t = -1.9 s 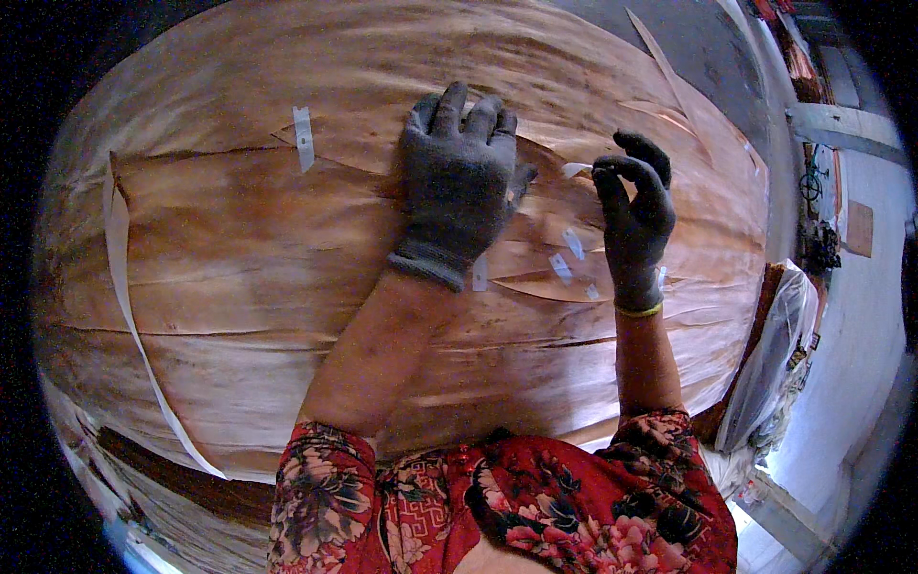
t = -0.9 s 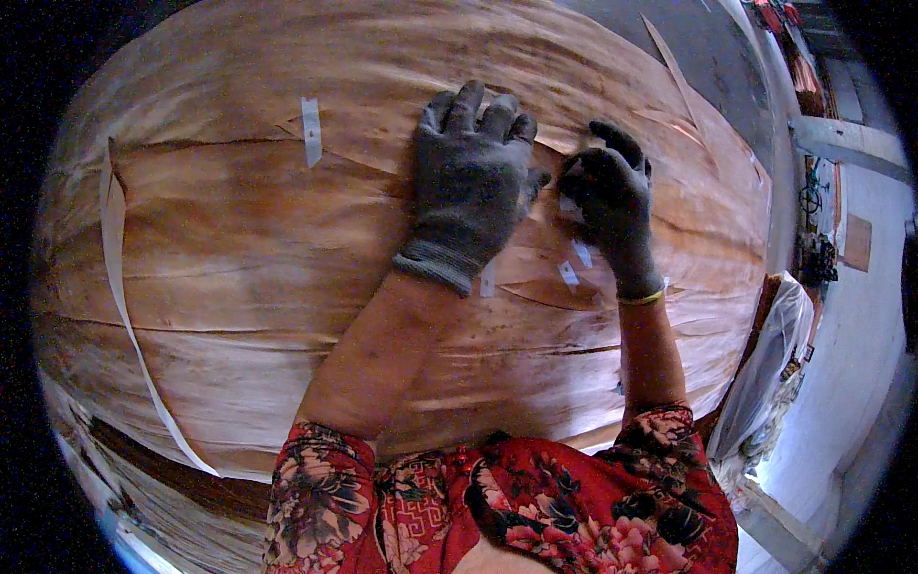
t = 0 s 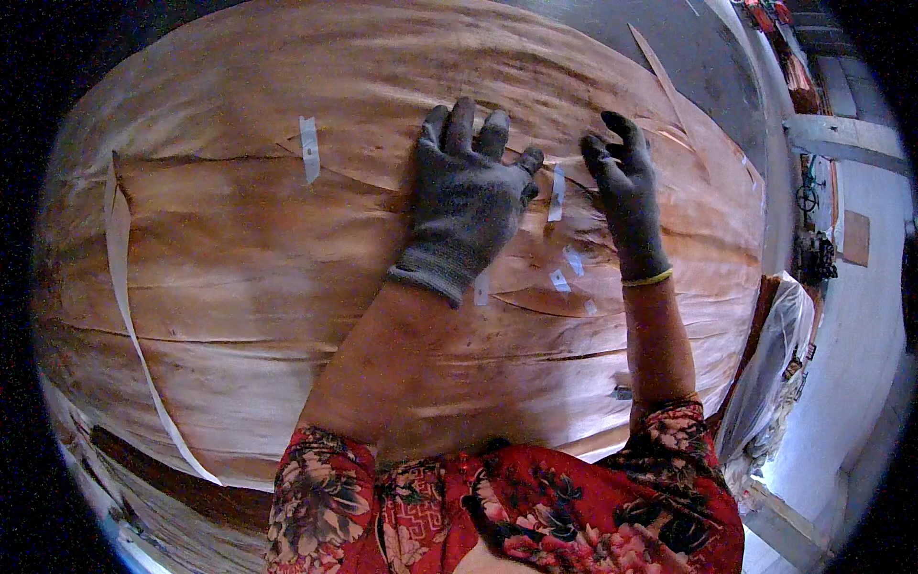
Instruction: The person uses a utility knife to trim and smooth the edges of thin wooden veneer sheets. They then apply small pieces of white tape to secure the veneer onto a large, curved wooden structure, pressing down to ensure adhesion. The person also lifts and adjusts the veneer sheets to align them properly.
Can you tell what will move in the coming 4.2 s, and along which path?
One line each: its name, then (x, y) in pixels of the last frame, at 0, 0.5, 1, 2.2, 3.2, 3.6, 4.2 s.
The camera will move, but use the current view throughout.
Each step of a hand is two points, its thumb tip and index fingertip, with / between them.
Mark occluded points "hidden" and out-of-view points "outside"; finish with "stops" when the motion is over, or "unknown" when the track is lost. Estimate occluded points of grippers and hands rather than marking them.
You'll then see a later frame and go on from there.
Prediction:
left hand: (527, 178)/(535, 154) (524, 178)/(523, 128) (500, 171)/(516, 117) (460, 152)/(458, 84) (293, 378)/(256, 359) (303, 377)/(263, 358) (323, 360)/(260, 339)
right hand: (570, 150)/(593, 124) (538, 158)/(552, 103) (558, 104)/(577, 65) (532, 205)/(563, 119) (608, 234)/(643, 204) (613, 371)/(637, 351) (569, 345)/(580, 343)

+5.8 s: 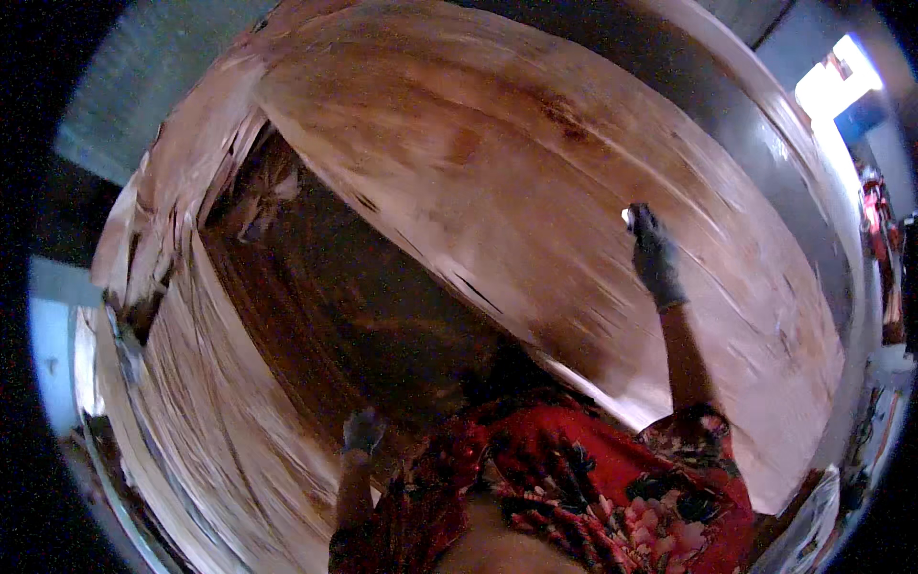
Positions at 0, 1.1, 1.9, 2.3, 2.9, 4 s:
dark utility knife: (630, 220) (525, 239) (414, 419) (466, 396) hidden hidden
curled veneer offcut: hidden hidden (529, 385) (529, 385) (529, 385) (567, 363)
left hand: (377, 428)/(370, 418) (523, 132)/(527, 110) (534, 108)/(539, 82) (638, 298)/(664, 280) (594, 228)/(613, 205) (560, 307)/(576, 298)
right hand: (639, 226)/(636, 205) (522, 260)/(534, 239) (416, 415)/(416, 414) (468, 396)/(468, 395) (531, 356)/(532, 358) (510, 360)/(535, 380)

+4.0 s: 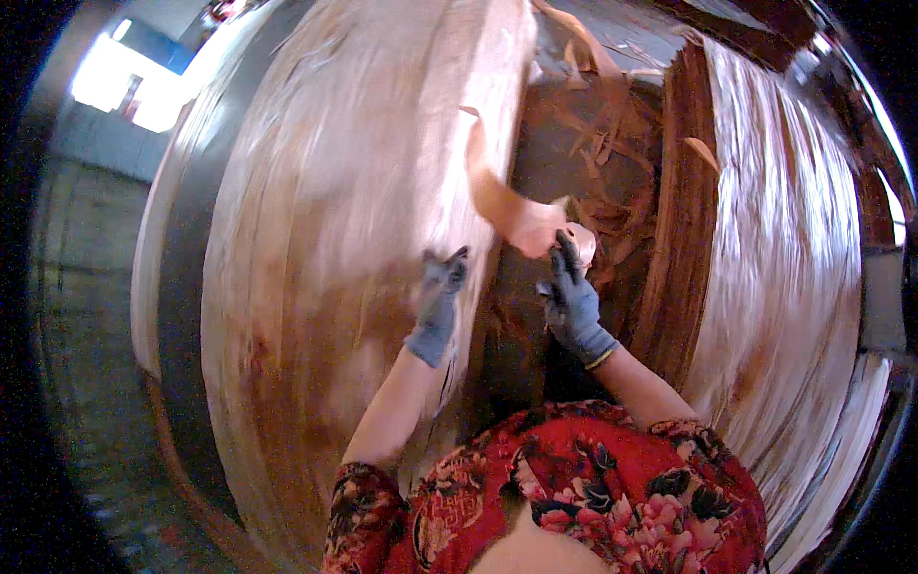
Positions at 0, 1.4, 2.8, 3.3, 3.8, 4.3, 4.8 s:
curled veneer offcut: (516, 218) (254, 343) (463, 438) (495, 506) outside outside outside
left hand: (459, 260)/(443, 245) (262, 299)/(287, 304) (498, 464)/(491, 457) (557, 520)/(549, 514) outside (636, 566)/(635, 564) (642, 533)/(640, 530)
right hand: (546, 283)/(553, 245) (344, 287)/(328, 273) (422, 439)/(403, 448) (535, 501)/(524, 505) outside outside outside

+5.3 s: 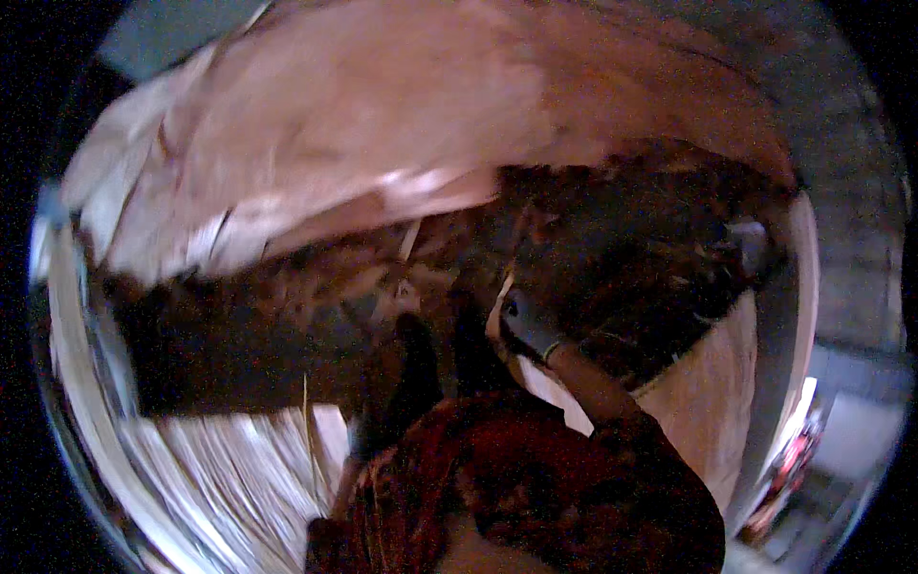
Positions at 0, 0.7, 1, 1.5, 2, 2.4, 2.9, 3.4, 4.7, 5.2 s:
wide tapered veneer piece: hidden (356, 274) (358, 275) (340, 271) (355, 281) (459, 258) (585, 359) (664, 499) (668, 566) (685, 558)
left hand: (384, 420)/(370, 403) (454, 384)/(432, 367) (453, 380)/(429, 366) (453, 376)/(431, 362) (427, 347)/(409, 354) (406, 244)/(426, 228) (530, 322)/(549, 290) (651, 436)/(655, 416) (686, 510)/(683, 518) (688, 520)/(689, 520)
right hand: (504, 299)/(510, 288) (417, 285)/(409, 276) (401, 276)/(395, 268) (416, 280)/(411, 271) (473, 295)/(463, 291) (566, 347)/(544, 334) (621, 387)/(629, 369) (661, 499)/(679, 482) outside outside

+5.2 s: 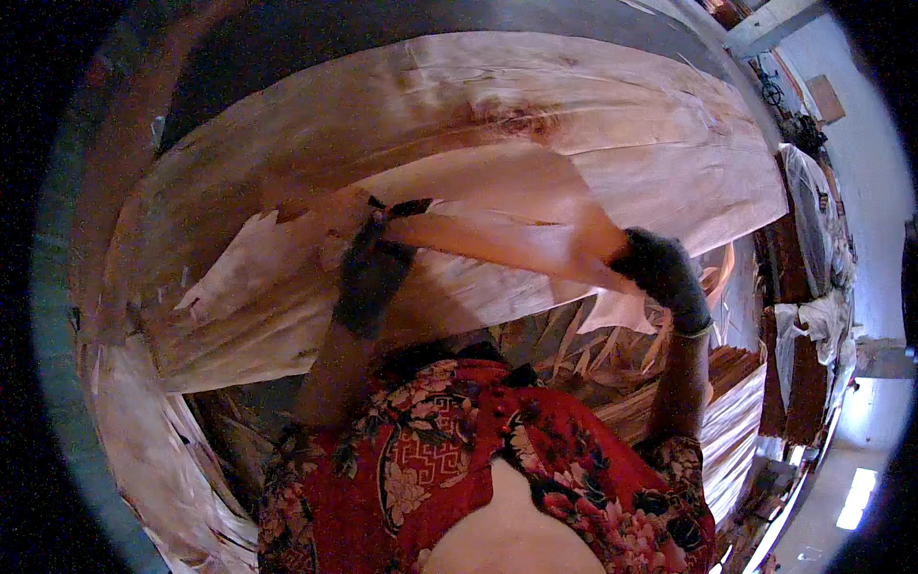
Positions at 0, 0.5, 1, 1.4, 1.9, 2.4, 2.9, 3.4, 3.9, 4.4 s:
wide tapered veneer piece: (488, 208) (486, 203) (455, 191) (447, 176) (494, 164) (519, 203) (531, 223) (520, 201) (471, 159) (459, 156)
left hand: (369, 216)/(395, 195) (477, 247)/(474, 241) (459, 307)/(436, 274) (403, 315)/(389, 303) (520, 221)/(464, 160) (429, 184)/(429, 163) (469, 192)/(465, 167) (444, 138)/(437, 135) (349, 114)/(341, 114) (361, 157)/(357, 155)
right hand: (616, 258)/(623, 242) (583, 219)/(586, 183) (558, 183)/(560, 176) (561, 163)/(567, 140) (550, 191)/(551, 184) (741, 252)/(746, 245) (595, 270)/(613, 245) (594, 275)/(607, 261) (566, 251)/(576, 230) (546, 180)/(548, 177)

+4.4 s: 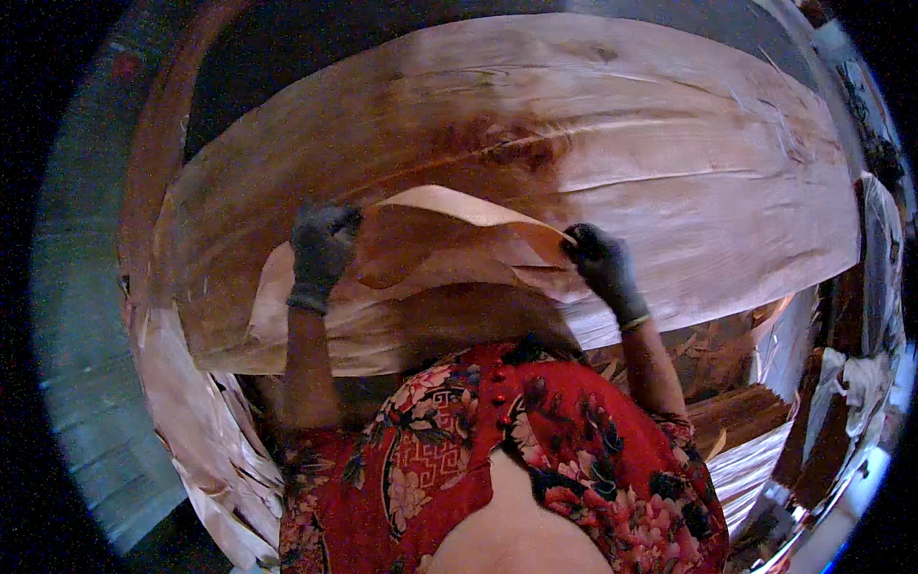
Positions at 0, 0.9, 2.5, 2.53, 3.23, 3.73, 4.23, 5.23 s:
dark utility knife: hidden hidden (540, 171) (538, 170) (567, 193) (536, 183) (490, 155) (500, 163)
wide tapered veneer piece: (462, 215) (512, 161) (517, 150) (516, 148) (485, 151) (486, 146) (505, 139) (501, 141)
left hand: (356, 219)/(352, 216) (469, 192)/(460, 146) (494, 179)/(488, 145) (494, 177)/(487, 144) (458, 156)/(444, 126) (471, 159)/(461, 126) (461, 160)/(456, 131) (474, 161)/(419, 126)
right hand: (567, 242)/(571, 236) (580, 162)/(592, 163) (541, 172)/(545, 156) (540, 170)/(546, 155) (515, 146)/(525, 152) (514, 151)/(508, 151) (496, 162)/(490, 155) (517, 170)/(515, 163)

